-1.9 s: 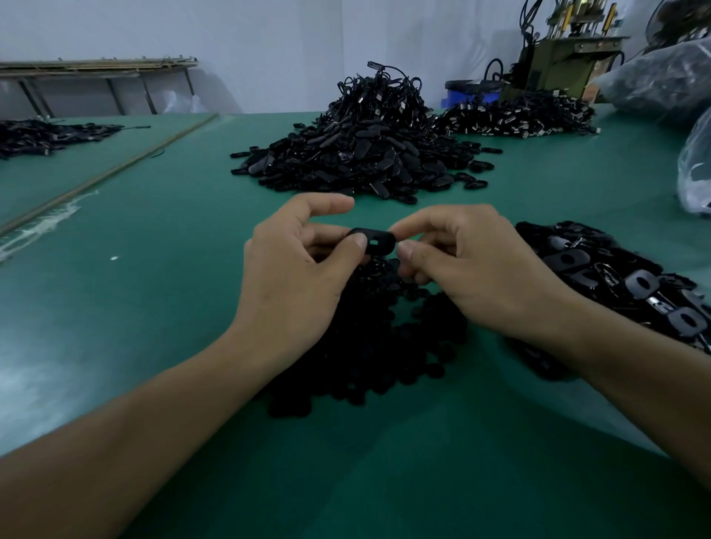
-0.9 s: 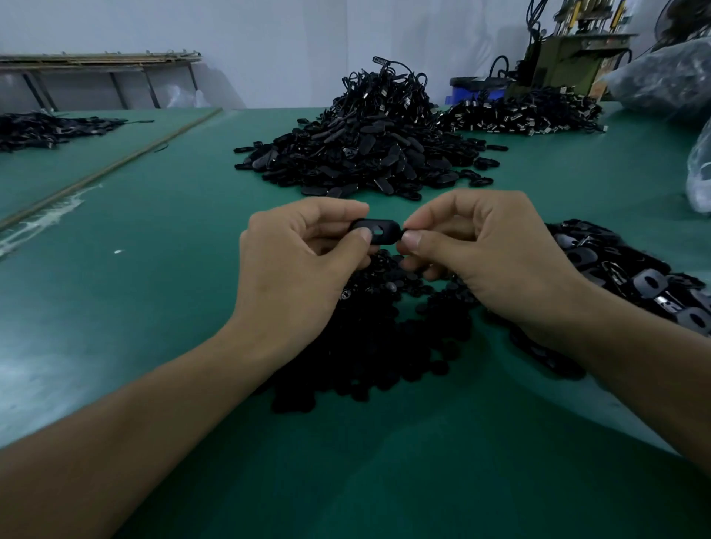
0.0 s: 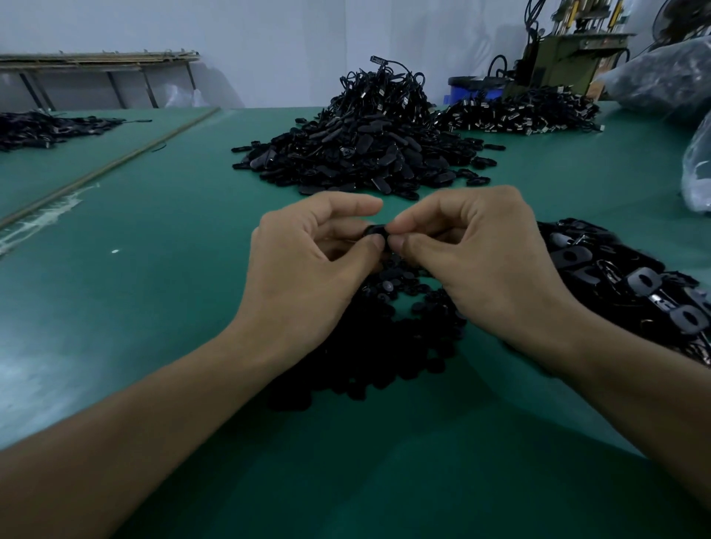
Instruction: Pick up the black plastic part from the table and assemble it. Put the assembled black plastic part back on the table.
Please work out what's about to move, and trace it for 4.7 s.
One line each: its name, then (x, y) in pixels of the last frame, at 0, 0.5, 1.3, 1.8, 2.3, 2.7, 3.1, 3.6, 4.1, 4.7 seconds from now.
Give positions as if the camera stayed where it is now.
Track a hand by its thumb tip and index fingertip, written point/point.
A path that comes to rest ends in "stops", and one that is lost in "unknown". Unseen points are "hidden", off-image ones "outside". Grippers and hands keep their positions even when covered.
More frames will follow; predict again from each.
black oval plastic shell: (377, 235) (393, 232) (385, 245) (380, 236) (379, 242) (294, 205) (276, 224) (278, 230) (286, 222) hidden
left hand: (382, 239)/(386, 203) (388, 236)/(384, 220) (385, 241)/(380, 219) (395, 251)/(388, 228) (388, 257)/(376, 234) (287, 213)/(291, 183) (280, 220)/(290, 210) (289, 229)/(291, 214) (280, 215)/(271, 196) (281, 201)/(284, 214)
right hand: (387, 237)/(384, 233) (383, 245)/(394, 219) (388, 250)/(392, 245) (393, 241)/(400, 239) (388, 246)/(396, 245) (469, 240)/(469, 228) (489, 237)/(484, 243) (473, 226)/(464, 226) (485, 240)/(488, 237) (476, 234)/(471, 227)

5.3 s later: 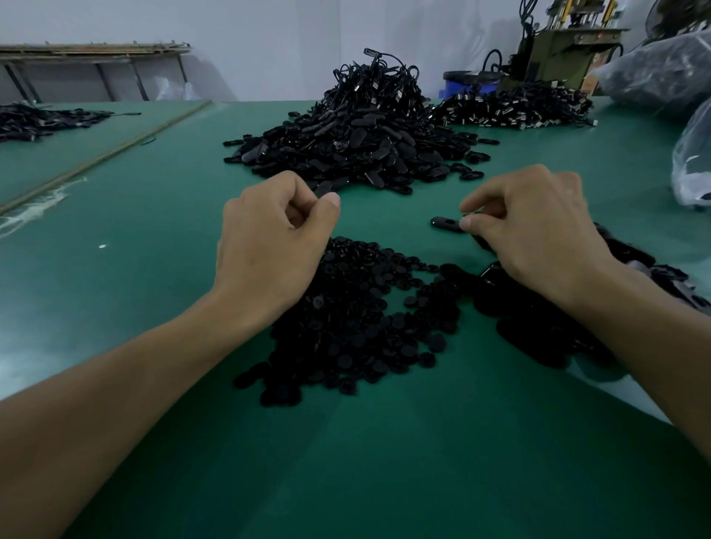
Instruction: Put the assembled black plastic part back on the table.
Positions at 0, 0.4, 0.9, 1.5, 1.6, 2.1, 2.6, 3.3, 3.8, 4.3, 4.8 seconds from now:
black oval plastic shell: hidden (478, 221) (428, 228) (373, 223) (374, 223) (347, 200) (357, 205) (353, 205) (357, 203) (354, 214) (364, 214)
left hand: (332, 190)/(315, 225) (338, 211)/(317, 243) (373, 224)/(368, 215) (361, 221)/(372, 213) (363, 217)/(365, 194) (354, 210)/(358, 210) (347, 205)/(358, 225) (338, 207)/(354, 186) (340, 204)/(357, 180) (348, 213)/(363, 196) (352, 211)/(366, 196)
right hand: (462, 216)/(461, 207) (471, 218)/(469, 201) (425, 204)/(420, 198) (390, 230)/(393, 223) (388, 230)/(393, 224) (385, 250)/(381, 245) (377, 272)/(374, 275) (377, 259)/(373, 248) (377, 277)/(374, 279) (386, 269)/(358, 265) (392, 236)/(392, 226)

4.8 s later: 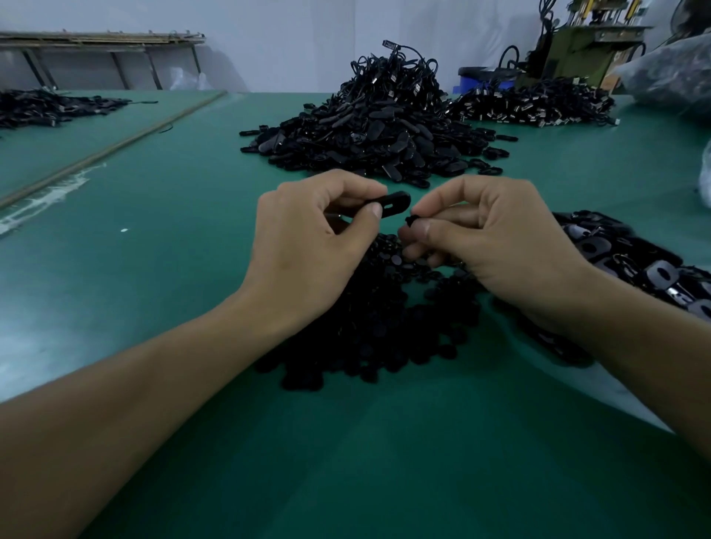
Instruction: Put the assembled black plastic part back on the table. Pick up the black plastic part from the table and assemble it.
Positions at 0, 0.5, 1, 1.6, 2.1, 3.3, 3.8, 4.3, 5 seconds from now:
black oval plastic shell: (388, 204) (397, 213) (397, 220) (387, 223) (396, 219) (286, 201) (297, 202) hidden hidden
black oval plastic shell: hidden hidden hidden hidden hidden hidden (467, 235) (417, 220) (404, 214)
left hand: (375, 202)/(391, 186) (391, 217)/(403, 190) (398, 228)/(414, 205) (395, 228)/(404, 206) (400, 233)/(401, 205) (283, 196)/(269, 182) (289, 180)/(288, 176) (398, 187)/(395, 229) (395, 212)/(402, 189)
right hand: (414, 228)/(414, 218) (411, 214)/(407, 209) (409, 223)/(405, 220) (402, 229)/(397, 215) (407, 225)/(412, 217) (457, 257)/(455, 264) (453, 241)/(454, 231) (410, 238)/(425, 218) (425, 214)/(411, 196)

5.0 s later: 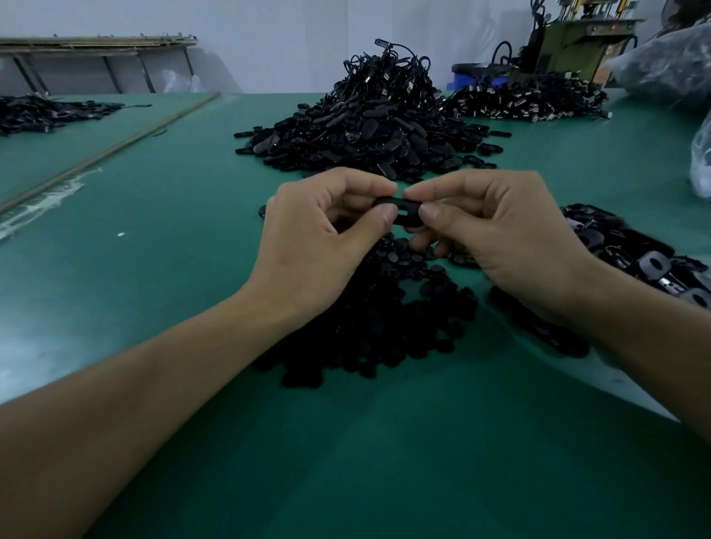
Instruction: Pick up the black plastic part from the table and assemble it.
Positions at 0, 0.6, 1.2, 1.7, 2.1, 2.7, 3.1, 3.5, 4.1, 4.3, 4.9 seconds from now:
black oval plastic shell: (400, 211) (378, 208) (374, 210) (374, 210) (374, 211) (377, 201) (393, 201) (390, 203) (384, 202) (391, 207) (397, 209)
left hand: (390, 209)/(397, 186) (367, 207)/(374, 195) (365, 211)/(371, 197) (365, 210)/(372, 197) (364, 210)/(371, 198) (368, 198)/(375, 181) (389, 203)/(390, 183) (381, 205)/(383, 189) (380, 207)/(381, 188) (386, 211)/(389, 190) (393, 217)/(406, 194)
right hand: (420, 210)/(406, 193) (391, 265)/(392, 252) (403, 262)/(390, 261) (402, 250)/(388, 236) (409, 268)/(395, 263) (405, 215)/(395, 222) (411, 194)/(406, 178) (421, 188)/(414, 187) (404, 206)/(396, 196) (405, 203)/(393, 192) (404, 214)/(433, 209)

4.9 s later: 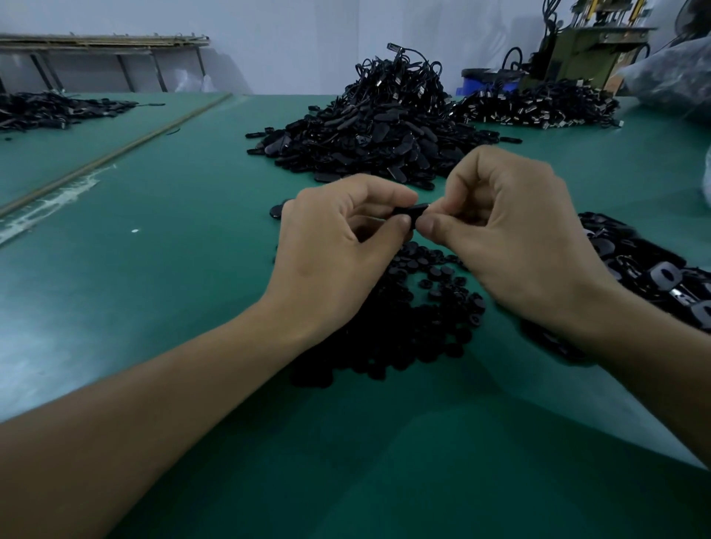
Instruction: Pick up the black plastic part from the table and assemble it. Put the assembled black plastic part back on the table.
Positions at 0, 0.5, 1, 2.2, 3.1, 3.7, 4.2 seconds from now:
black oval plastic shell: (409, 213) (399, 225) (398, 218) (325, 180) hidden hidden hidden
black oval plastic shell: hidden hidden hidden hidden (438, 220) (409, 223) (407, 225)
left hand: (404, 221)/(419, 199) (406, 228)/(416, 214) (399, 226)/(398, 205) (319, 190)/(322, 168) (368, 170)/(374, 195) (404, 223)/(412, 206) (389, 222)/(397, 207)
right hand: (415, 218)/(445, 214) (431, 225)/(413, 234) (409, 228)/(403, 209) (471, 221)/(442, 207) (424, 212)/(434, 220) (425, 226)/(422, 215) (425, 225)/(420, 213)

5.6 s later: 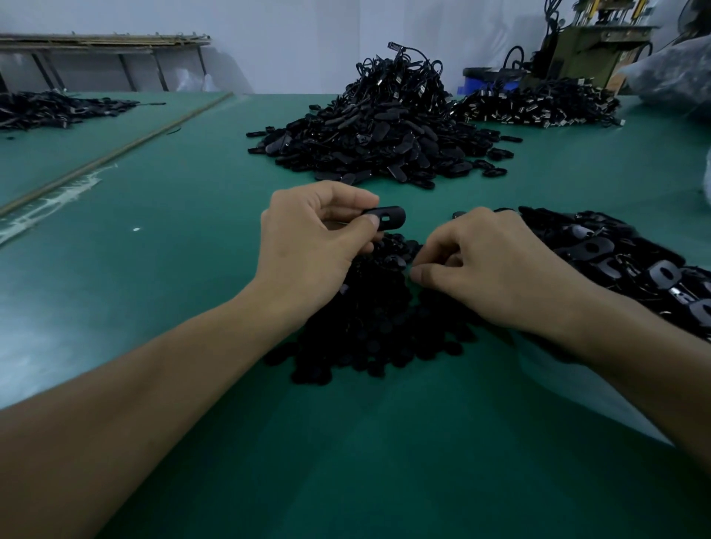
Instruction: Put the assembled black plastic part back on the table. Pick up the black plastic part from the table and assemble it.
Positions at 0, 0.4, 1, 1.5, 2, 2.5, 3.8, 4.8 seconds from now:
black oval plastic shell: (382, 218) (383, 218) (384, 218) (401, 218) (402, 220) (386, 216) (393, 226) hidden
small round black button: hidden hidden (423, 230) (414, 212) hidden hidden hidden hidden
left hand: (371, 221)/(375, 205) (371, 220)/(376, 207) (371, 220)/(378, 205) (391, 221)/(397, 205) (396, 224)/(404, 204) (402, 223)/(399, 199) (393, 235)/(385, 213) (313, 188)/(323, 195)
right hand: (407, 266)/(408, 274) (401, 277)/(409, 280) (421, 237)/(409, 232) (413, 218)/(410, 210) (410, 223)/(412, 217) (404, 226)/(400, 216) (413, 224)/(406, 219) (483, 218)/(480, 228)

